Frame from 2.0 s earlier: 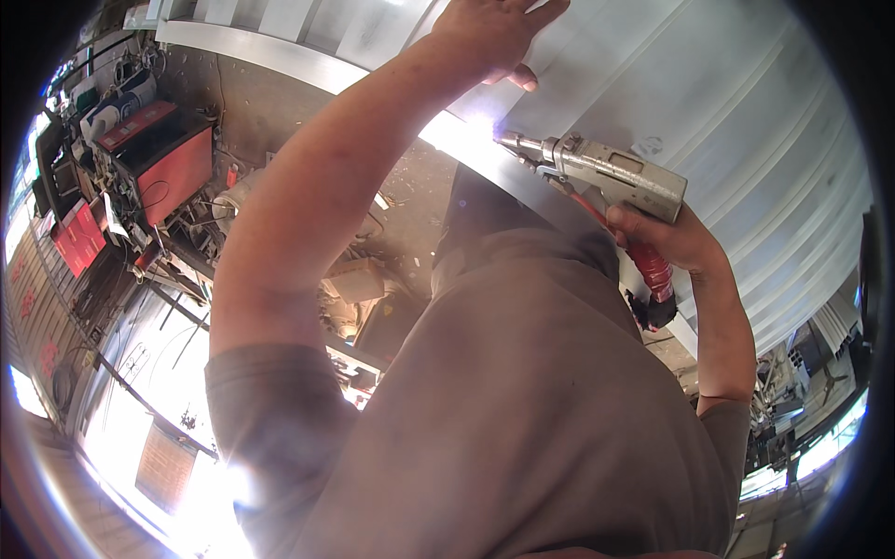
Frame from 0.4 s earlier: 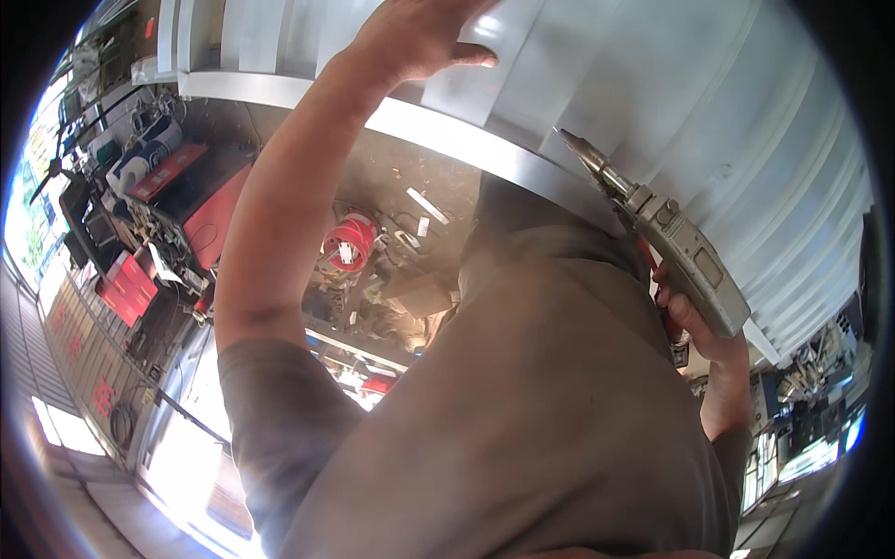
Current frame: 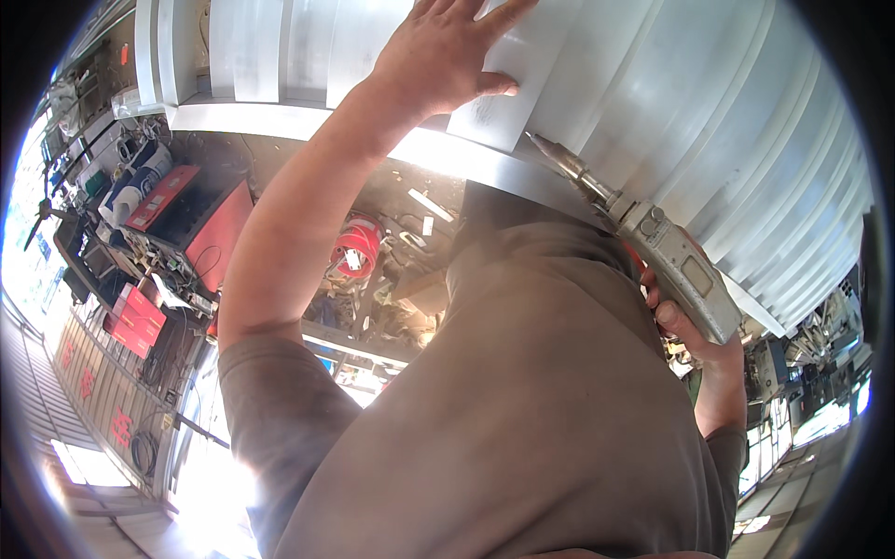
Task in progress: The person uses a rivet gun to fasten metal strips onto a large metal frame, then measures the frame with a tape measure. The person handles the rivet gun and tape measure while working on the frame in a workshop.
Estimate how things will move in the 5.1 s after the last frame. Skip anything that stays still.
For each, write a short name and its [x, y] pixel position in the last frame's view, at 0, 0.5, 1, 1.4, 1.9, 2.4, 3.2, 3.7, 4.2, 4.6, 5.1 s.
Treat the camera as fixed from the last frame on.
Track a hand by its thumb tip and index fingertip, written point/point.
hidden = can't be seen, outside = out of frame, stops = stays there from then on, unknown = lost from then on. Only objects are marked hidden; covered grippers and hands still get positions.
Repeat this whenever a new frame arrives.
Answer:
silver gun tool with red-taped handle: [667, 254] [680, 248] [685, 253] [691, 249] [714, 246] [627, 161] [605, 142] [603, 146] [610, 148] [618, 149] [628, 153]
left hand: [513, 78]/outside [476, 84]/[452, 50] [461, 93]/[447, 94] [488, 101]/[467, 38] [506, 90]/[504, 10] [525, 97]/[523, 0] [529, 97]/[524, 1] [528, 98]/[524, 1] [536, 82]/[527, 2] stops
right hand: [660, 312]/[661, 230] [675, 302]/[672, 220] [683, 309]/[676, 222] [687, 305]/[681, 218] [706, 302]/[699, 245] [628, 207]/[617, 179] [599, 184]/[596, 178] [599, 191]/[586, 175] [608, 193]/[599, 178] [616, 197]/[606, 179] [626, 201]/[618, 184]

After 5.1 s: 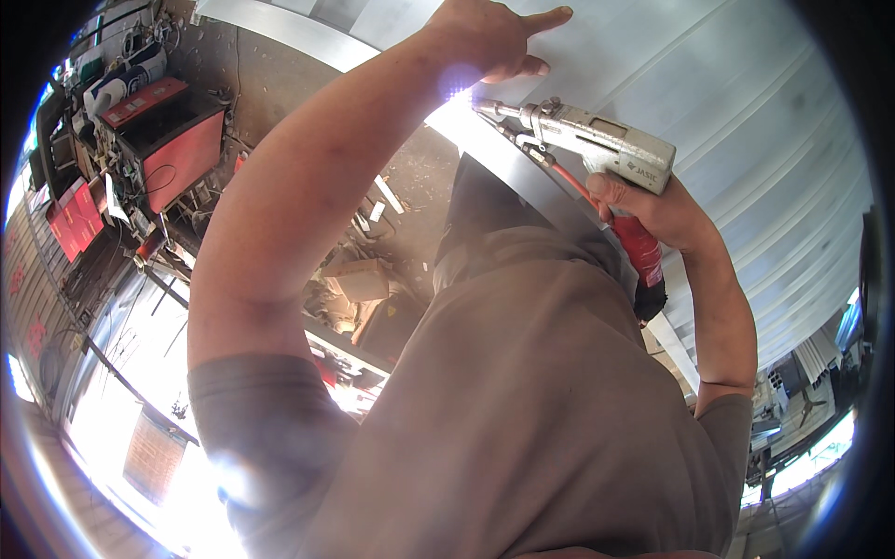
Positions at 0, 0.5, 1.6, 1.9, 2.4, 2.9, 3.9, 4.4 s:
silver gun tool with red-taped handle: [603, 144] [611, 152] [624, 172] [628, 178] [634, 185] [652, 204] [530, 149] [532, 120]
left hand: [545, 67]/[555, 12] [547, 69]/[559, 11] [547, 73]/[555, 18] [547, 76]/[555, 19] [550, 74]/[553, 18] [529, 16]/outside outside outside
right hand: [591, 182]/[586, 173] [598, 191]/[592, 180] [611, 212]/[611, 195] [615, 215]/[614, 200] [618, 223]/[616, 200] [644, 240]/[634, 225] [498, 184]/[534, 136] [500, 153]/[533, 100]

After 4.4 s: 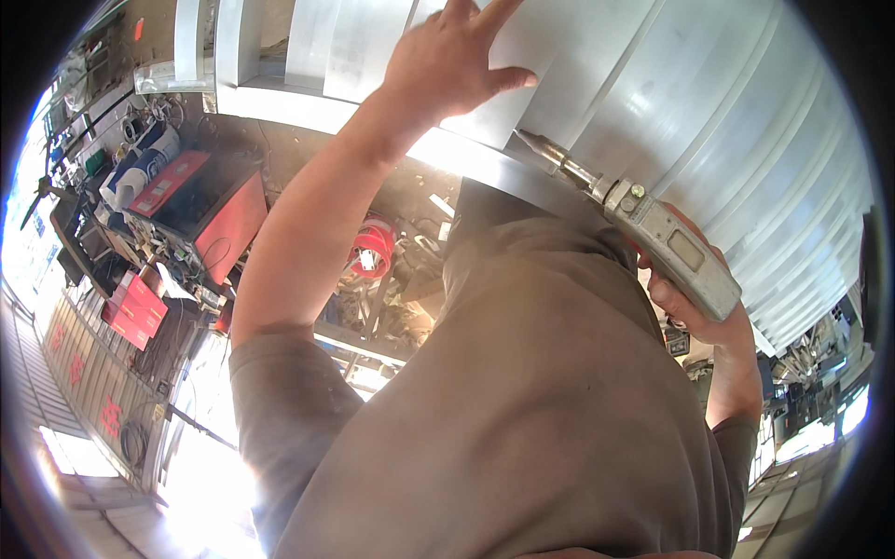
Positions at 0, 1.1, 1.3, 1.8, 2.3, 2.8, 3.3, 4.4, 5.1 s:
silver gun tool with red-taped handle: [663, 243] [678, 267] [683, 270] [705, 266] [702, 267] [693, 216] [685, 170] [709, 130] [712, 139]
long flat metal strip: [503, 70] [510, 76] [506, 72] [508, 56] [551, 18] outside outside [518, 65] [506, 75]
left hand: [527, 79]/outside [536, 91]/outside [531, 102]/[478, 0] [508, 130]/[430, 85] [504, 135]/[440, 94] [511, 133]/[432, 96] [512, 130]/[439, 93] [521, 144]/[412, 121] [527, 149]/[416, 121]
right hand: [650, 291]/[652, 206] [670, 318]/[672, 233] [674, 322]/[677, 237] [699, 313]/[693, 242] [692, 315]/[691, 251] [689, 267]/[686, 207] [690, 208]/[680, 190] [721, 190]/[729, 178] [508, 106]/[462, 99]

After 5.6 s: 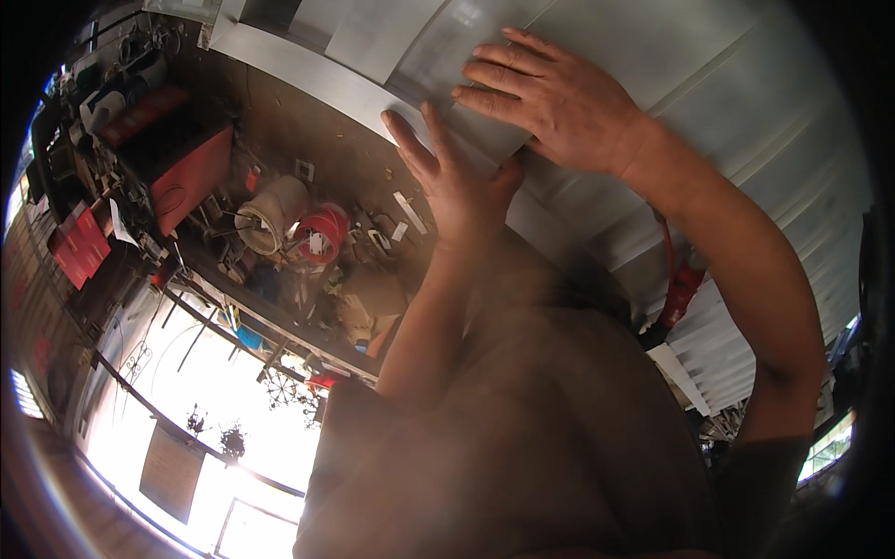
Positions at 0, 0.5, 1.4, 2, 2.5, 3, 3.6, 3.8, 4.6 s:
silver gun tool with red-taped handle: [685, 273] [685, 273] [685, 273] [685, 273] [685, 273] [685, 273] [708, 206] [709, 205] [688, 291]
long flat metal strip: [531, 81] [551, 67] [525, 87] [523, 96] [524, 95] [526, 95] [542, 73] stops
left hand: [518, 162]/[425, 100] [501, 147]/[460, 66] [430, 135]/[434, 99] [440, 149]/[445, 119] [440, 149]/[447, 120] [440, 150]/[445, 123] [519, 90]/[534, 4] [536, 99]/outside [528, 108]/outside
right hand: [518, 113]/[464, 90] [481, 184]/[515, 149] [497, 185]/[526, 155] [496, 184]/[521, 156] [499, 183]/[522, 153] [499, 185]/[522, 156] [679, 243]/[712, 239] [680, 244]/[696, 235] [674, 325]/[660, 268]

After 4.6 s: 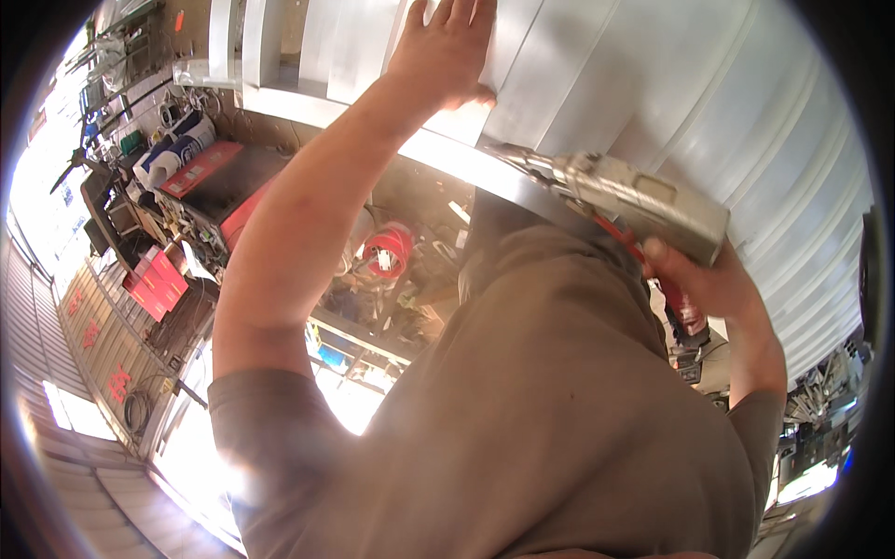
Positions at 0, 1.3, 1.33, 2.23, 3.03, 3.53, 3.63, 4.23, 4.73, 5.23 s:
silver gun tool with red-taped handle: [643, 204] [535, 132] [534, 133] [539, 139] [551, 144] [563, 147] [566, 148] [577, 155] [587, 161] [594, 167]
right hand: [645, 244]/[634, 198] [532, 161]/[533, 153] [532, 161]/[533, 152] [541, 170]/[535, 156] [554, 180]/[551, 163] [566, 186]/[564, 166] [569, 186]/[567, 164] [579, 191]/[577, 165] [589, 199]/[585, 162] [594, 206]/[592, 167]

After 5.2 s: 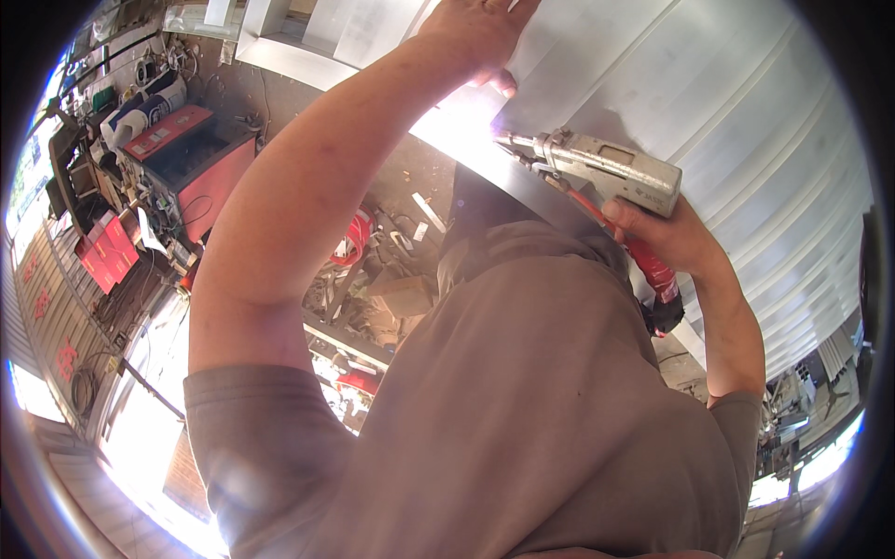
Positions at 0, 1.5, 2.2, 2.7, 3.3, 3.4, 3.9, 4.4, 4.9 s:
silver gun tool with red-taped handle: [613, 170] [574, 166] [463, 40] [471, 51] [443, 41] [442, 42] [442, 44] [444, 46] [449, 48]
left hand: [511, 78]/outside [409, 2]/outside [395, 21]/outside [403, 23]/outside stops
right hand: [606, 207]/[599, 172] [567, 205]/[577, 167] [440, 67]/[456, 75] [453, 77]/[463, 82] [429, 65]/[438, 73] [429, 66]/[436, 73] [427, 68]/[439, 77] [432, 73]/[442, 78] [434, 78]/[448, 85]

